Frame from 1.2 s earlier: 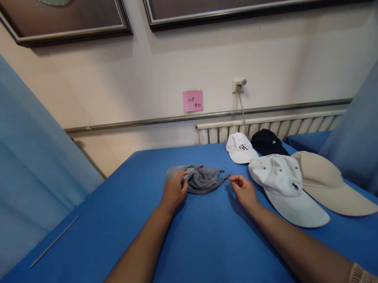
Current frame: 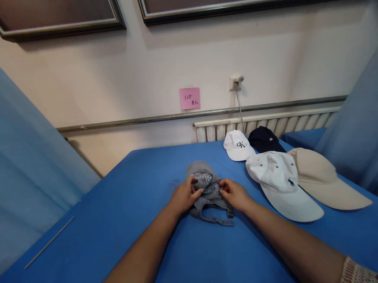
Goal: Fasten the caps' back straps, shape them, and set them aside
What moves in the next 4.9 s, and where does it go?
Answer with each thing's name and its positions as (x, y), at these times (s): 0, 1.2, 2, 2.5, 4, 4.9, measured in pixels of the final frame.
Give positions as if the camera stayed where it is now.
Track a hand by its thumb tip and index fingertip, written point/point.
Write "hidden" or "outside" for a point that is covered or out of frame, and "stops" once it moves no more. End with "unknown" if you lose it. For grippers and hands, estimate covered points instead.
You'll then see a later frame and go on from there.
gray baseball cap with white lettering: (206, 189) (215, 178) (214, 174) stops
left hand: (202, 191)/(198, 183) (212, 215)/(217, 210) (208, 193)/(206, 191) (215, 195)/(213, 194) (216, 193)/(215, 194) (214, 192)/(211, 197)
right hand: (222, 191)/(219, 186) (223, 212)/(215, 214) (219, 201)/(222, 200) (218, 193)/(221, 193) (217, 192)/(220, 191) (216, 199)/(215, 196)

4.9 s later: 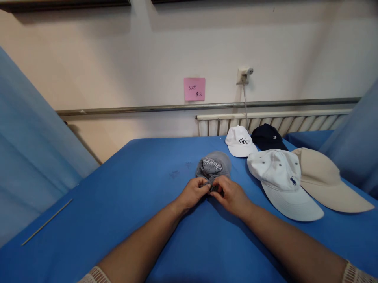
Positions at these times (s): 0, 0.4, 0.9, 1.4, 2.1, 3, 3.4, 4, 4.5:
left hand: (213, 186)/(209, 190) (213, 186)/(210, 190) (213, 183)/(212, 190) (212, 182)/(211, 183) (212, 185)/(210, 189) (213, 187)/(213, 186) (214, 191)/(216, 185) (214, 196)/(214, 193) (211, 191)/(213, 188)
right hand: (214, 193)/(213, 189) (215, 190)/(212, 188) (217, 189)/(215, 186) (217, 188)/(215, 183) (216, 191)/(214, 186) (216, 193)/(211, 187) (217, 190)/(215, 187) (217, 187)/(218, 187) (217, 186)/(219, 185)

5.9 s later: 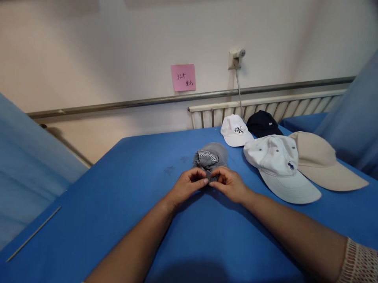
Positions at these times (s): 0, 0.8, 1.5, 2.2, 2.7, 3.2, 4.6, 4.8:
left hand: (209, 182)/(206, 180) (208, 179)/(205, 181) (208, 179)/(204, 180) (208, 178)/(207, 183) (207, 185)/(204, 186) (208, 186)/(205, 188) (208, 180)/(206, 180) (209, 180)/(206, 180)

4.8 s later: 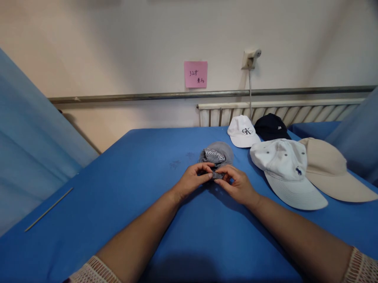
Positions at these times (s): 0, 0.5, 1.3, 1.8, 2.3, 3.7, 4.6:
right hand: (217, 181)/(215, 174) (216, 181)/(214, 174) (220, 179)/(218, 170) (218, 177)/(220, 177) (219, 176)/(221, 178) (213, 174)/(216, 175) (214, 175)/(217, 177)

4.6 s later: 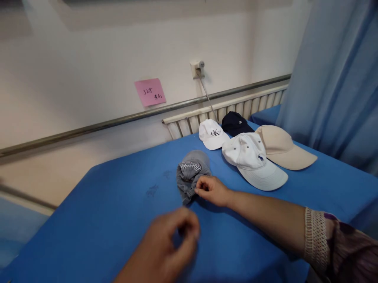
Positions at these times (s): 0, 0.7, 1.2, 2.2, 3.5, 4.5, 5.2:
gray baseball cap with white lettering: (193, 173) (193, 172) (194, 173) (193, 174) (193, 179) (188, 188) (194, 200)
left hand: (174, 227)/(177, 221) (195, 201)/(194, 194) (195, 204)/(196, 198) (192, 204)/(194, 198) (185, 200)/(187, 196) (165, 198)/(166, 192) (191, 210)/(193, 209)
right hand: (196, 191)/(199, 192) (198, 194)/(201, 195) (201, 196)/(203, 196) (202, 198)/(204, 199) (202, 189)/(200, 188) (203, 199)/(200, 197) (197, 198)/(200, 203)

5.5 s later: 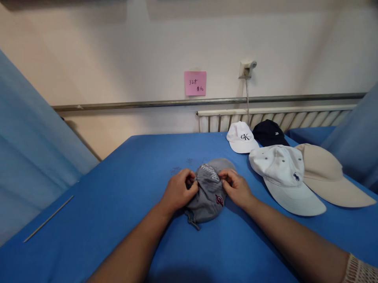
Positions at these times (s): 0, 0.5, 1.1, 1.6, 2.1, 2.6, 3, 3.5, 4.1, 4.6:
gray baseball cap with white lettering: (209, 189) (200, 191) (201, 192) (201, 201) (204, 202) (207, 214) (211, 210) (197, 217) (210, 218) (207, 219)
left hand: (196, 184)/(196, 182) (188, 178)/(190, 176) (188, 177)/(192, 174) (190, 181)/(195, 178) (188, 178)/(193, 174) (187, 177)/(194, 172) (192, 183)/(192, 183) (192, 178)/(193, 178) (202, 181)/(203, 180) (192, 175)/(189, 177)
right hand: (224, 181)/(219, 176) (214, 191)/(210, 178) (218, 183)/(216, 183) (217, 196)/(211, 190) (216, 190)/(216, 179) (215, 192)/(218, 194) (220, 189)/(222, 191) (215, 198)/(215, 204) (212, 189)/(212, 190) (222, 182)/(220, 181)

